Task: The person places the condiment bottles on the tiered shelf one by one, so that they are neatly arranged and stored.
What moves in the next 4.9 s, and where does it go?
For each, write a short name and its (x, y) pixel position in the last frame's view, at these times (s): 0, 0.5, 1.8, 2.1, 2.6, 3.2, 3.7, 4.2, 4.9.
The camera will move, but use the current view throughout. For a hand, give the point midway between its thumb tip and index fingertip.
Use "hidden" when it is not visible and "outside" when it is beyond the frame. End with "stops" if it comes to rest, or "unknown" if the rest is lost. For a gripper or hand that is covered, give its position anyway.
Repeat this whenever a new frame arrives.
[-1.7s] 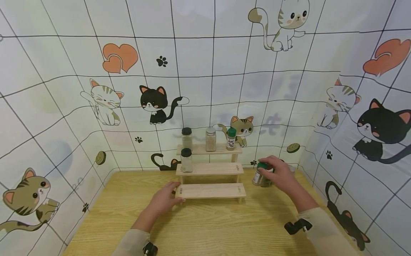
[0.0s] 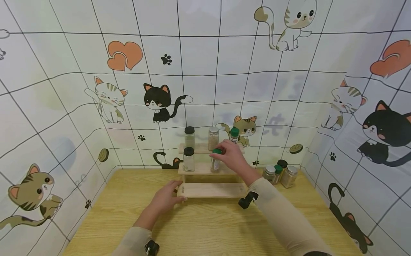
silver-capped jar of green herbs: (268, 175) (268, 175) (268, 175) (268, 175) (268, 175) (268, 176) (267, 177) (262, 181) (254, 164)
right hand: (215, 153) (213, 153) (227, 159) (243, 163) (266, 165) (270, 170) (270, 173) (264, 174) (255, 159)

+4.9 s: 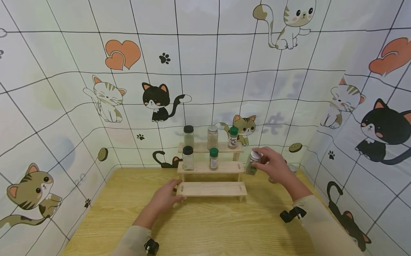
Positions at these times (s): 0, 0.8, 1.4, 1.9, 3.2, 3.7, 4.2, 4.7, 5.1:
silver-capped jar of green herbs: (253, 163) (235, 159) stops
silver-capped jar of tan spice: (292, 169) (292, 169) (292, 169) (292, 169) (292, 169) (292, 169) (288, 175) (282, 182) (271, 180)
right hand: (254, 158) (237, 153) (235, 152) (235, 152) (284, 158) (293, 164) (291, 168) (285, 174) (272, 173)

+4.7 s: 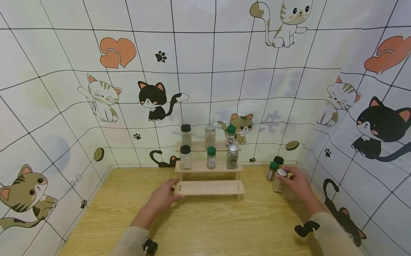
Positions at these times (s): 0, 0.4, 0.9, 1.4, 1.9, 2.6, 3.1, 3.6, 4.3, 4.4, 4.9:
silver-capped jar of tan spice: (279, 181) (268, 178) (247, 176) (223, 178) (202, 179) (188, 180) stops
right hand: (282, 172) (270, 171) (248, 169) (223, 172) (201, 173) (186, 175) (184, 175) (195, 176) (244, 174) (251, 172) (277, 166)

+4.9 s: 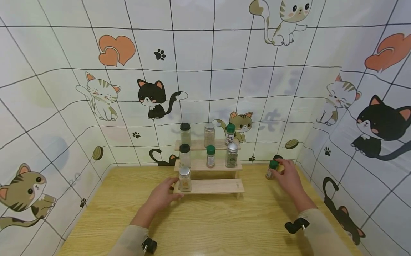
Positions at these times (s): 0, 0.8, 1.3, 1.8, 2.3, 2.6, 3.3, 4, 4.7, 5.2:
small green-capped spice bottle: (272, 169) (271, 172) (261, 173) (251, 174) (233, 176) (223, 176) (213, 178) stops
right hand: (276, 165) (272, 166) (263, 168) (252, 169) (234, 171) (224, 172) (214, 174) (211, 176) (213, 173) (231, 171)

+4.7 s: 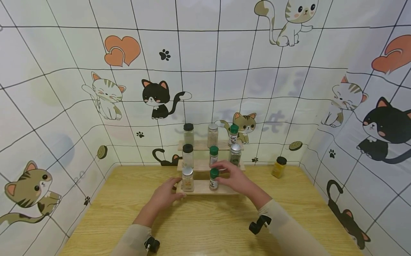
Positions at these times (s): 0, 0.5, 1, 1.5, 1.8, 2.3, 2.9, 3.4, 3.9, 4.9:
black-capped jar of yellow spice: (279, 167) (279, 167) (279, 167) (279, 167) (279, 167) (279, 167) (271, 170) (261, 172) (254, 175) (237, 179)
right hand: (216, 173) (234, 172) (269, 164) (286, 156) (286, 157) (284, 159) (274, 164) (263, 167) (255, 169) (236, 173)

